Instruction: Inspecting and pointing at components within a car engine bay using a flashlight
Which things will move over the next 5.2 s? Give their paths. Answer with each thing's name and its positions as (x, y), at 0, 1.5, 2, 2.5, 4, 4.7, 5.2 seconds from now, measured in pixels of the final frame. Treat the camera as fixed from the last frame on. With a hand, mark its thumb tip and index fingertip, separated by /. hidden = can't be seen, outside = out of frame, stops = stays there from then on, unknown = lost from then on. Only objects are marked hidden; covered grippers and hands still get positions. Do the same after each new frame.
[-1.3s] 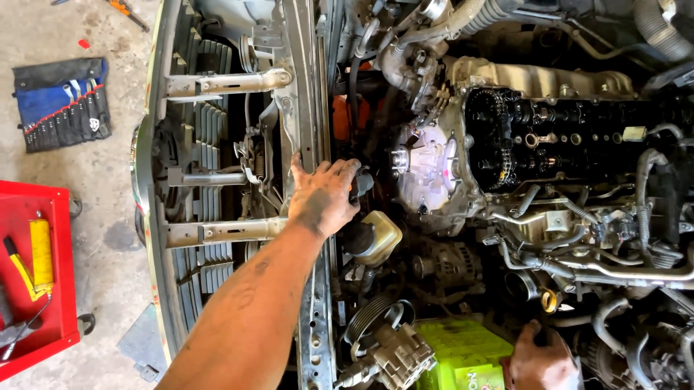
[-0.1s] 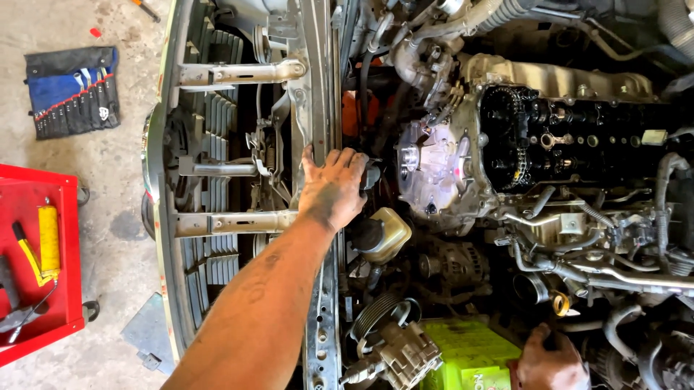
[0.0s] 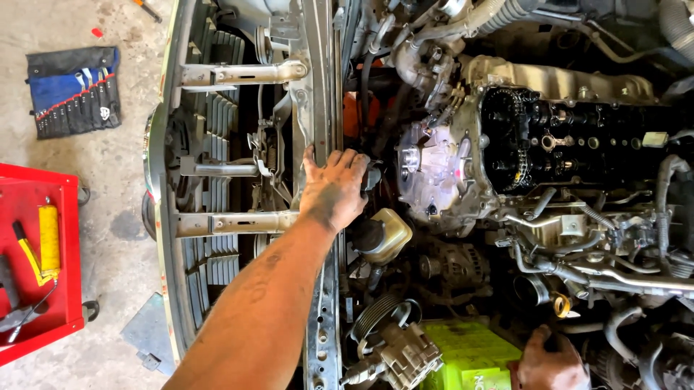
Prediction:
left hand: (364, 201)/(366, 157) (348, 180)/(364, 162) (349, 183)/(360, 163) (357, 190)/(367, 160) (340, 186)/(362, 158) (360, 202)/(354, 157) (357, 204)/(352, 158)

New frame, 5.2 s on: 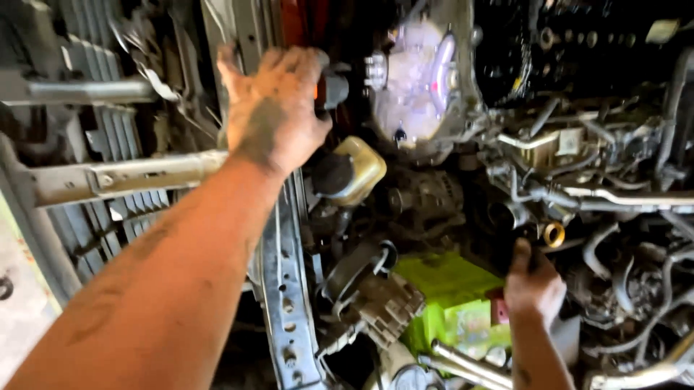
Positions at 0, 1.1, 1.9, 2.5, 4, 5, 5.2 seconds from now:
black and orange flashlight: (330, 91) (330, 91) (327, 95) (326, 100) (329, 98) (343, 88) (341, 91)
left hand: (331, 125)/(317, 55) (333, 125)/(322, 57) (341, 128)/(315, 59) (339, 132)/(300, 73) (337, 134)/(318, 58) (352, 119)/(336, 72) (353, 122)/(329, 63)
right hand: (523, 241)/(522, 258) (545, 249)/(538, 260) (542, 246)/(531, 260) (543, 248)/(534, 264) (543, 250)/(532, 269) (533, 253)/(524, 272) (534, 250)/(527, 270)

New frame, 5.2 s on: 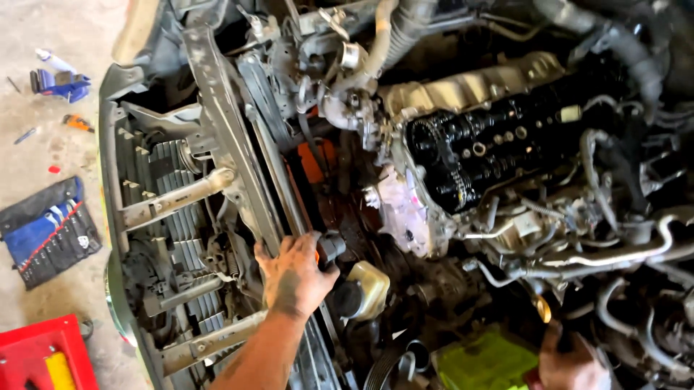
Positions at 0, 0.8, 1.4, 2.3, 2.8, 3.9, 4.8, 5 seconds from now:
left hand: (340, 268)/(316, 232) (337, 267)/(315, 233) (335, 267)/(316, 233) (326, 263)/(314, 237) (325, 264)/(312, 237) (332, 267)/(316, 243) (337, 255)/(318, 239) (333, 263)/(317, 236)
right hand: (557, 321)/(562, 343) (553, 322)/(555, 344) (549, 319)/(552, 334) (455, 194)/(474, 192) (429, 220)/(442, 207) (439, 231)/(430, 243) (422, 222)/(428, 225) (456, 198)/(470, 190)

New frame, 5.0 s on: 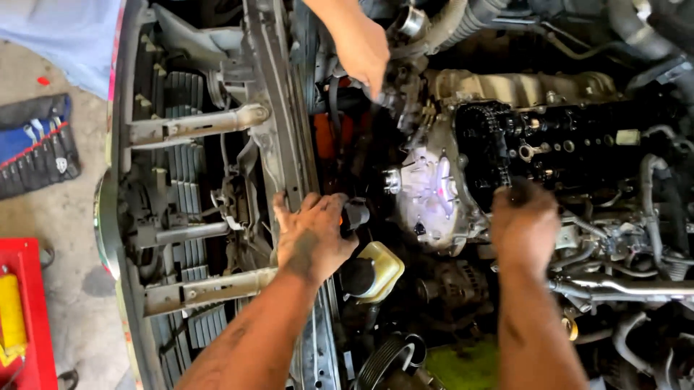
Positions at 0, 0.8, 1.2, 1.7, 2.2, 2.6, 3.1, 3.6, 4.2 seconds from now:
black and orange flashlight: (352, 214) (352, 214) (349, 217) (352, 215) (351, 219) (353, 218) hidden hidden (367, 218)
left hand: (357, 235)/(343, 203) (365, 228)/(340, 198) (356, 244)/(340, 200) (357, 237)/(343, 203) (355, 242)/(344, 202) (352, 238)/(343, 217) (342, 232)/(352, 209) (348, 210)/(356, 194) (359, 240)/(361, 208)
right hand: (497, 195)/(514, 190) (499, 207)/(538, 181) outside (550, 344)/(555, 359) (551, 344)/(556, 356) (556, 345)/(558, 362) (561, 343)/(556, 360) (564, 345)/(564, 346) (555, 345)/(561, 355)

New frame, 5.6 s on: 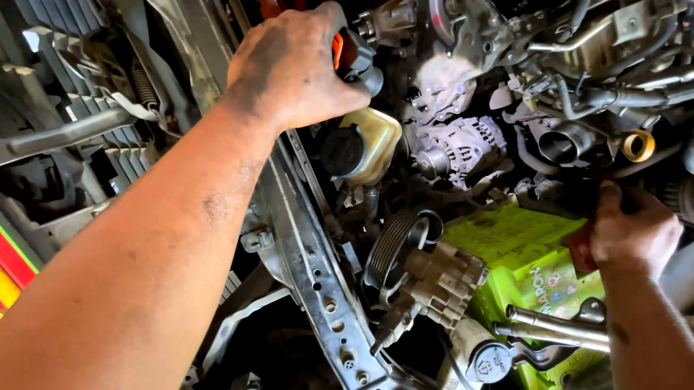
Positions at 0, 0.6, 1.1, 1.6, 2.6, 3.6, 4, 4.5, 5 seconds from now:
black and orange flashlight: (354, 57) (356, 56) (355, 49) (327, 81) (331, 66) (326, 54) (319, 63) stops
left hand: (358, 99)/(334, 48) (367, 102)/(348, 28) (372, 72)/(347, 19) (335, 100)/(309, 64) (358, 98)/(332, 33) (339, 75)/(309, 37) (340, 96)/(296, 44) stops
right hand: (610, 183)/(615, 191) (613, 182)/(621, 189) (614, 180)/(617, 187) (621, 185)/(610, 199) (602, 190)/(599, 196) (597, 193)/(597, 197) (603, 188)/(589, 197) (596, 191)/(594, 194) (600, 188)/(595, 193)

